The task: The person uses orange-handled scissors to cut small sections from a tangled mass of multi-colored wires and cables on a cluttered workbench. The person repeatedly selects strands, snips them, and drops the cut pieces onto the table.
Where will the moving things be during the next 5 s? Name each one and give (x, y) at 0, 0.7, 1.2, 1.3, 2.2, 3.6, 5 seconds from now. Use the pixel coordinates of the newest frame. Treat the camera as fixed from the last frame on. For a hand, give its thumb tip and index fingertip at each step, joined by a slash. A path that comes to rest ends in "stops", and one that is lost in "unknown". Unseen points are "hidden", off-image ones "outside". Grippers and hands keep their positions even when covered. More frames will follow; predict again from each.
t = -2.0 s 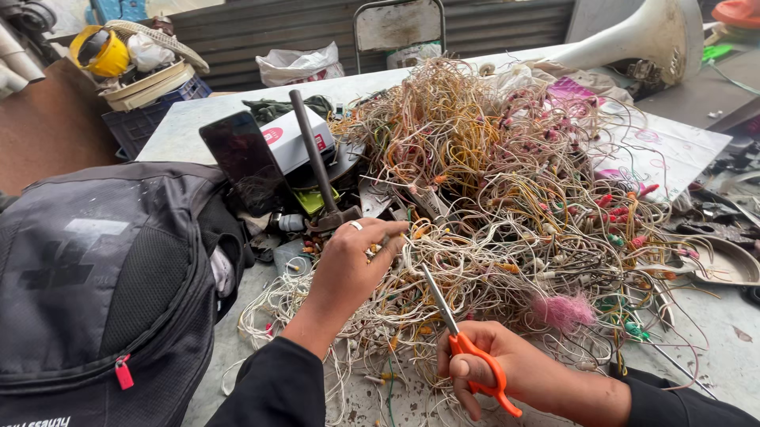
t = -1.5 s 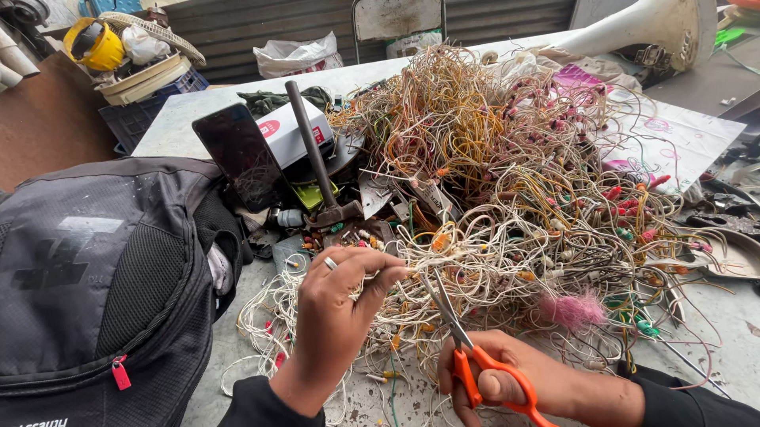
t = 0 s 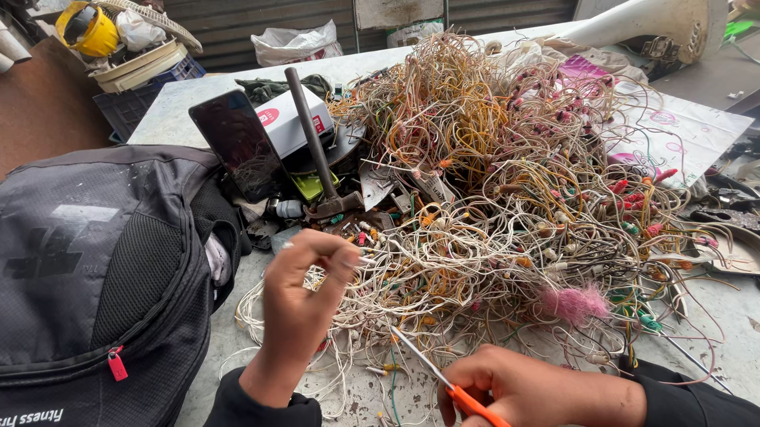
orange-handled scissors: (456, 393) (449, 409) (449, 402) (450, 400) (467, 347) (463, 361) (455, 365)
small orange bulb cap: hidden hidden hidden hidden (389, 323) (373, 285) (410, 316)
left hand: (356, 256)/(356, 258) (398, 291)/(399, 283) (373, 270)/(367, 260) (372, 270)/(364, 268) (378, 320)/(388, 291) (378, 296)/(372, 278) (416, 326)/(412, 305)
right hand: outside outside outside outside (463, 378)/(449, 372) (464, 396)/(448, 391) (456, 398)/(434, 392)

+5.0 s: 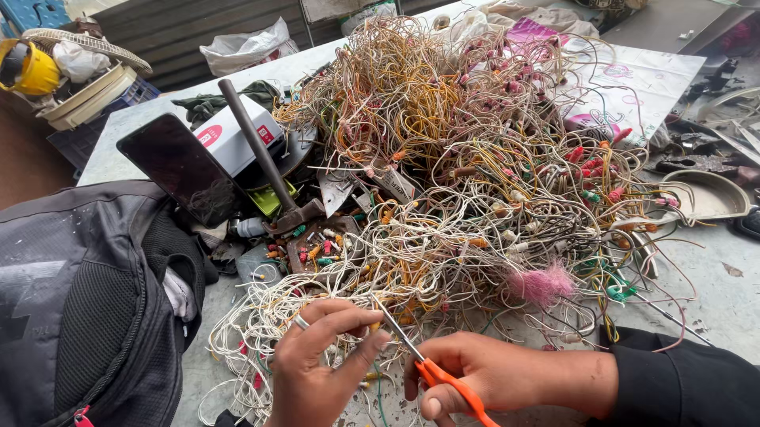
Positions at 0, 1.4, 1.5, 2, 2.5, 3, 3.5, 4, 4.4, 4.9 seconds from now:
orange-handled scissors: (429, 368) (432, 367) (436, 358) (484, 291) (489, 275) (489, 277) (483, 279) (468, 266) (441, 357) (438, 363)
small orange bulb cap: (375, 326) (391, 327) (400, 329) hidden hidden hidden hidden hidden hidden hidden
small orange bulb cap: hidden hidden hidden hidden hidden hidden hidden (389, 313) (347, 295) (374, 308)
left hand: (383, 336)/(376, 315) (388, 342)/(384, 330) (390, 344)/(388, 336) (397, 354)/(400, 319) (403, 317)/(421, 306) (403, 311)/(412, 306) (407, 312)/(411, 313) (393, 332)/(391, 317) (357, 305)/(358, 279) (370, 321)/(372, 305)
right hand: (429, 405)/(415, 398) (422, 421)/(438, 398) (430, 402)/(438, 387) (474, 316)/(456, 314) (483, 295)/(463, 295) (483, 298)/(460, 300) (477, 299)/(457, 306) (449, 284)/(444, 283) (446, 413)/(430, 381) (444, 405)/(437, 395)

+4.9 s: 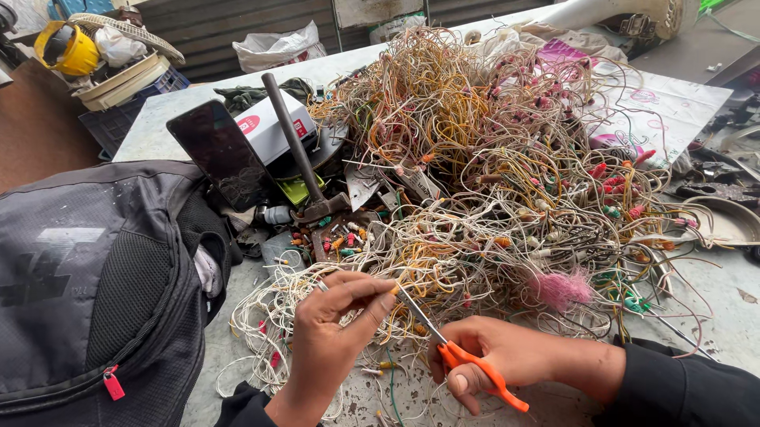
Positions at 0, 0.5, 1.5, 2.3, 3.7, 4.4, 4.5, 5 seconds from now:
orange-handled scissors: (449, 348) (451, 343) (453, 353) (450, 399) (444, 364) stops
small orange bulb cap: (393, 291) (415, 308) hidden hidden hidden hidden hidden hidden
left hand: (388, 302)/(391, 288) (407, 320)/(410, 303) (391, 310)/(391, 304) (372, 310)/(386, 289) (348, 313)/(352, 305) (371, 297)/(362, 298) (365, 295)/(359, 289) (349, 289)/(338, 286)
right hand: (454, 384)/(444, 379) (459, 372)/(438, 373) (440, 406)/(467, 370) (449, 420)/(445, 386) (432, 405)/(456, 366) (433, 410)/(440, 362) (433, 410)/(451, 366) (433, 410)/(460, 372)

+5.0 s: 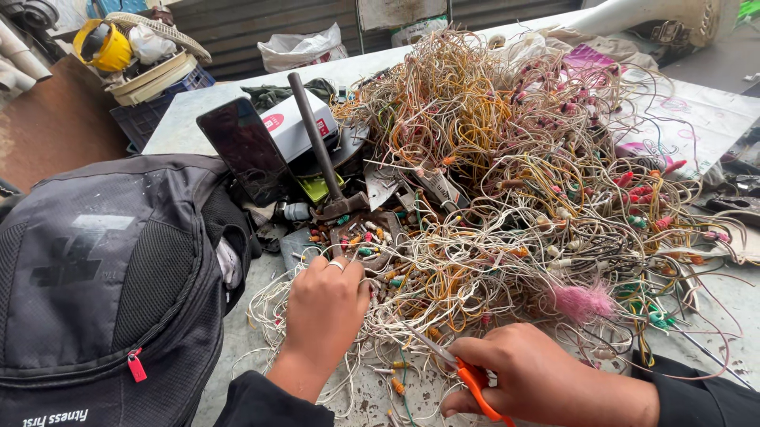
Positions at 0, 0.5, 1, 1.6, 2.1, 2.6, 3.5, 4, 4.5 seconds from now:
orange-handled scissors: (462, 368) (464, 363) (468, 372) (473, 368) (463, 386) (470, 364) (475, 336) (472, 346) (464, 348)
small white bulb cap: hidden (366, 270) (404, 300) (419, 311) (367, 274) hidden hidden hidden hidden
small white bulb cap: hidden hidden hidden hidden hidden hidden (425, 268) (419, 278) (420, 290)
left hand: (367, 285)/(356, 282) (366, 281)/(360, 265) (401, 314)/(400, 299) (410, 325)/(409, 312) (361, 279)/(361, 272) (425, 227)/(430, 213) (417, 274)/(414, 269) (407, 286)/(406, 277) (417, 297)/(416, 292)
right hand: (448, 411)/(477, 375) (462, 413)/(459, 394) (492, 406)/(469, 413) (493, 402)/(476, 410) (463, 426)/(481, 424) (474, 409)/(468, 392) (493, 356)/(462, 375) (494, 378)/(467, 386) (467, 378)/(468, 386)

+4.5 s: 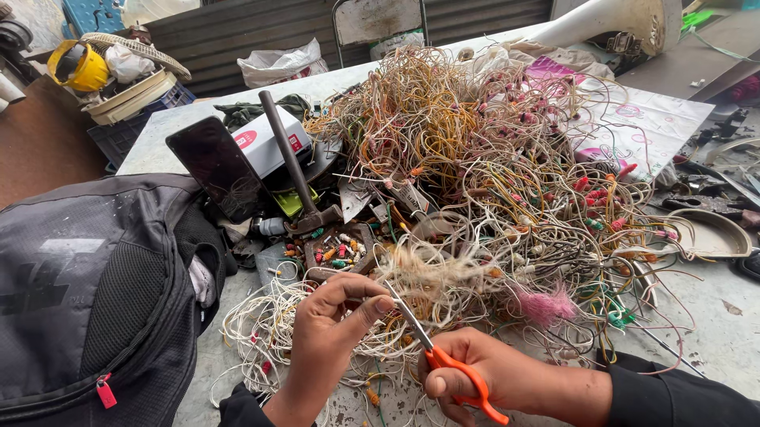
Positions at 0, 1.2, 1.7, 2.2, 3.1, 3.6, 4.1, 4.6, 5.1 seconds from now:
orange-handled scissors: (433, 352) (427, 386) (426, 384) (435, 355) (441, 345) stops
small orange bulb cap: hidden hidden (377, 244) (379, 252) (403, 292) (414, 307) (417, 311) (417, 310) (410, 306)
left hand: (387, 305)/(387, 300) (411, 264)/(395, 251) (374, 248)/(372, 239) (377, 263)/(369, 250) (398, 299)/(393, 291) (405, 314)/(404, 303) (412, 324)/(406, 312) (413, 325)/(407, 311) (407, 318)/(402, 307)
right hand: (435, 382)/(440, 390) (430, 425)/(443, 425) (428, 425)/(439, 425) (431, 393)/(436, 393) (451, 384)/(429, 382) (459, 388)/(424, 381) (449, 392)/(420, 371) (448, 393)/(424, 374) (448, 393)/(440, 382)

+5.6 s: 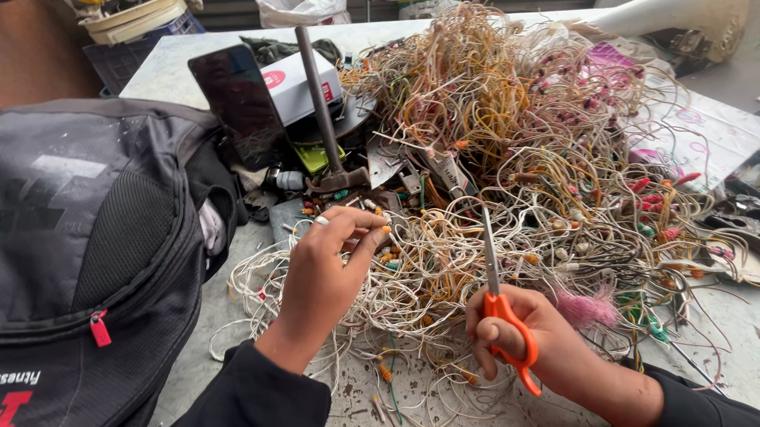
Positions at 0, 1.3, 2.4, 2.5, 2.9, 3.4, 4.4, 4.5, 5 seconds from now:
orange-handled scissors: (496, 304) (530, 260) (524, 264) (525, 262) (511, 280) (460, 347) (471, 339) (477, 333) (466, 350)
tangle of multi-colored wires: (508, 228) (487, 236) (486, 240) (484, 240) (485, 238) (493, 235) (497, 227) stops
left hand: (380, 234)/(379, 227) (56, 210)/(98, 232) (254, 208)/(272, 216) (208, 195)/(222, 199) (168, 196)/(186, 204) (287, 237)/(307, 254) (428, 313)/(421, 258) (424, 304)/(416, 274) (422, 296)/(415, 291)
right hand: (484, 327)/(474, 332) (524, 260)/(497, 271) (517, 268)/(490, 271) (518, 265)/(493, 272) (498, 305)/(479, 292) (445, 413)/(465, 346) (448, 389)/(454, 342) (450, 379)/(459, 340) (446, 411)/(452, 328)

